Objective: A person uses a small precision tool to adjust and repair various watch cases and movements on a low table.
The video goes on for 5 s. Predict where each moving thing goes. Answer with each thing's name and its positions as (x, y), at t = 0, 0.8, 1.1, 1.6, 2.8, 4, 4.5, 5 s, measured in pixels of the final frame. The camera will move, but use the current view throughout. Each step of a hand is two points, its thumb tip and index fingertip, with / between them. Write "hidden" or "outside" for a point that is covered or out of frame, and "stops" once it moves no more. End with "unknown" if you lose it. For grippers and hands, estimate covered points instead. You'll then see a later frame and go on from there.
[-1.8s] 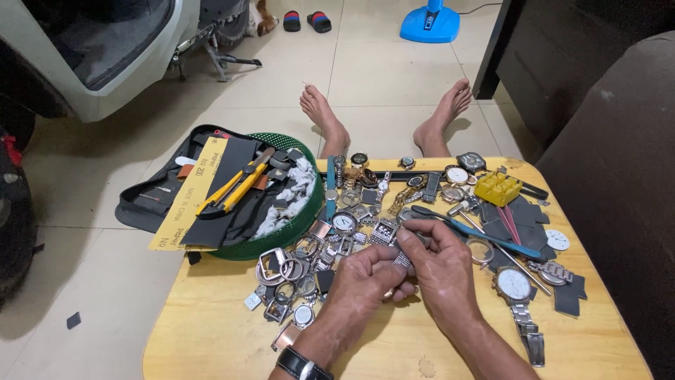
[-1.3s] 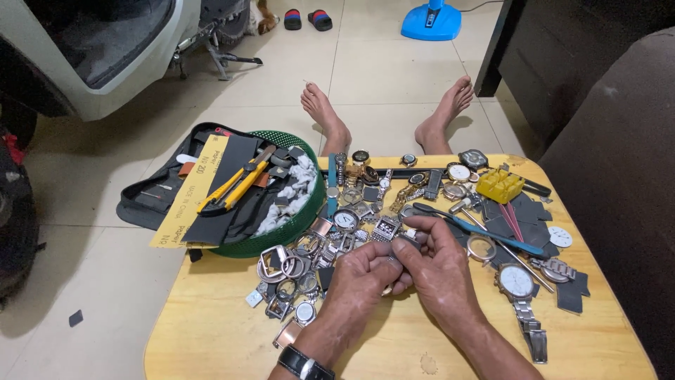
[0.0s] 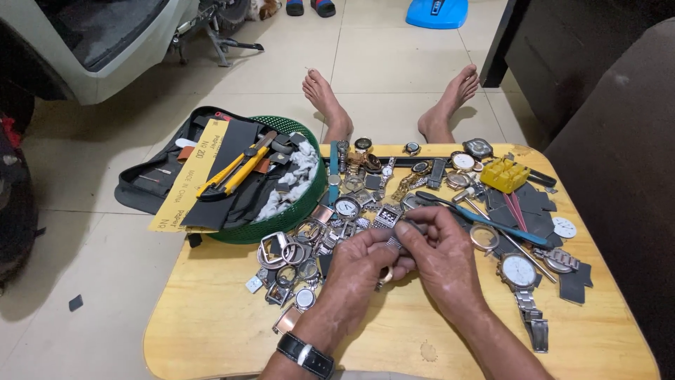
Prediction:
silver watch case with metal link band: (391, 253) (397, 247) (401, 246) (396, 259) (400, 253) (402, 252) (401, 252) (412, 247)
small dark gray sandpaper piece: (411, 226) (417, 224) (431, 214) (400, 244) (411, 226) (421, 228) (428, 222) (429, 219)
left hand: (397, 251)/(402, 236) (400, 245)/(403, 238) (407, 254)/(404, 234) (396, 245)/(413, 232) (398, 259)/(399, 236) (414, 258)/(412, 258) (419, 258)/(407, 250) (405, 251)/(409, 274)
right hand: (400, 232)/(403, 218) (408, 228)/(418, 211) (423, 218)/(428, 205) (402, 235)/(398, 221) (407, 227)/(412, 215) (408, 233)/(410, 212) (415, 226)/(419, 212) (417, 224)/(423, 214)

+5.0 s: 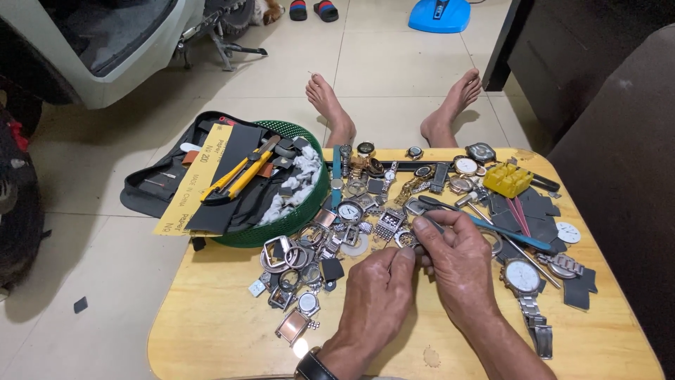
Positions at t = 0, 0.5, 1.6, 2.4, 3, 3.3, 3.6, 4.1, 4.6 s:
small dark gray sandpaper piece: (430, 223) (413, 236) (404, 241) (403, 243) (402, 239) (400, 243) (405, 243) (406, 241) (418, 229)
left hand: (406, 255)/(411, 279) (399, 254)/(411, 274) (403, 260)/(410, 268) (398, 259)/(412, 257) (402, 257)/(417, 258) (402, 259)/(417, 254) (402, 262)/(413, 235) (402, 262)/(413, 255) (403, 265)/(414, 263)
right hand: (418, 228)/(425, 218) (401, 239)/(404, 231) (407, 241)/(412, 234) (408, 237)/(413, 235) (408, 237)/(409, 224) (407, 237)/(416, 238) (409, 242)/(422, 229) (405, 249)/(416, 216) (409, 235)/(419, 223)

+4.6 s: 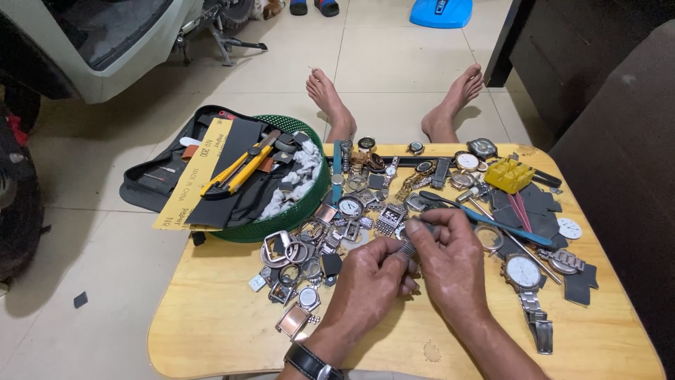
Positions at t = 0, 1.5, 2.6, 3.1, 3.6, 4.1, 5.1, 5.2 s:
silver watch case with metal link band: (406, 250) (402, 251) (408, 249) (399, 261) (392, 255) (395, 254) (396, 249) (404, 255)
small dark gray sandpaper piece: (420, 225) (407, 235) (420, 222) (405, 240) (399, 248) (403, 242) (412, 235) (422, 227)
left hand: (404, 261)/(415, 258) (401, 261)/(421, 241) (403, 261)/(416, 244) (399, 254)/(408, 248) (399, 257)/(412, 229) (402, 259)/(404, 245) (403, 254)/(410, 244) (408, 262)/(417, 256)
right hand: (411, 230)/(420, 218) (407, 239)/(415, 215) (413, 225)/(420, 211) (410, 235)/(410, 221) (403, 238)/(409, 218) (405, 233)/(410, 228) (405, 241)/(413, 213) (410, 231)/(417, 216)

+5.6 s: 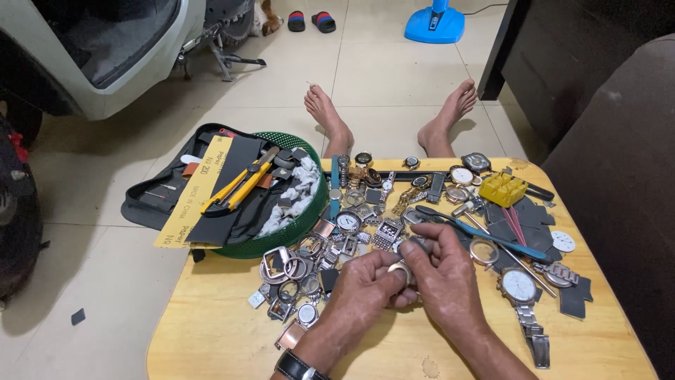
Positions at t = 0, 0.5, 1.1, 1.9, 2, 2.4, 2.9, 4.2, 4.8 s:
small dark gray sandpaper piece: (417, 245) (416, 247) (406, 248) (403, 255) (401, 259) (408, 248) (403, 265) (395, 261) (405, 250)
right hand: (407, 251)/(411, 230) (405, 252)/(406, 238) (406, 251)/(405, 239) (406, 254)/(413, 227) (403, 259)/(408, 234) (414, 243)/(415, 233) (402, 254)/(395, 246) (396, 252)/(392, 247) (406, 246)/(407, 232)

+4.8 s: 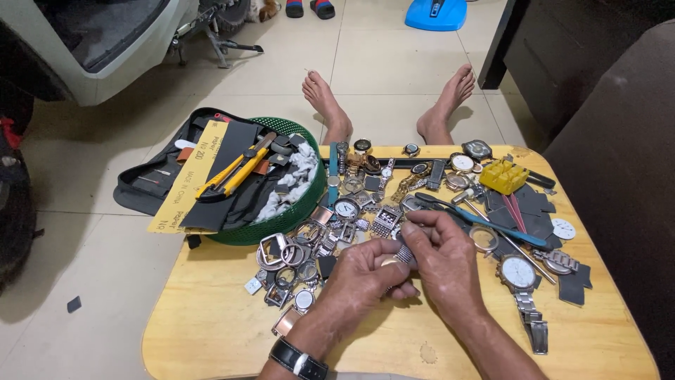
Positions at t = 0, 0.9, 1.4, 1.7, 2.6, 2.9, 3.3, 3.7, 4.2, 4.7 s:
right hand: (405, 232)/(406, 219) (405, 232)/(412, 227) (399, 240)/(406, 218) (402, 239)/(408, 219) (394, 244)/(402, 219) (394, 242)/(398, 233) (397, 241)/(404, 222) (403, 237)/(395, 222) (403, 237)/(403, 222) (406, 237)/(409, 222)

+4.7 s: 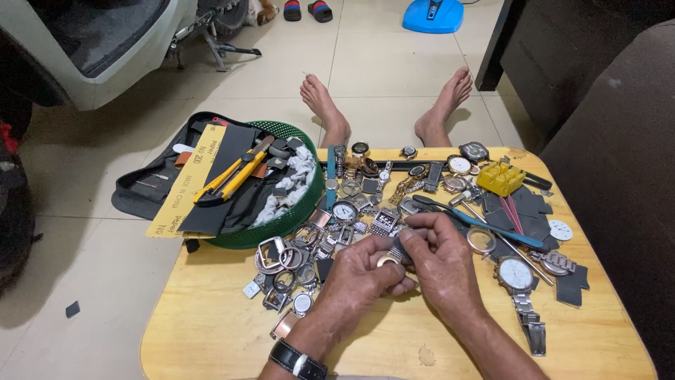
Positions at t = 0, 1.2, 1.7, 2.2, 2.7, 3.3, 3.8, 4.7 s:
right hand: (404, 239)/(407, 223) (409, 233)/(412, 220) (402, 239)/(409, 213) (406, 233)/(413, 216) (406, 231)/(414, 211) (402, 236)/(411, 216) (400, 235)/(407, 218) (397, 237)/(404, 221)

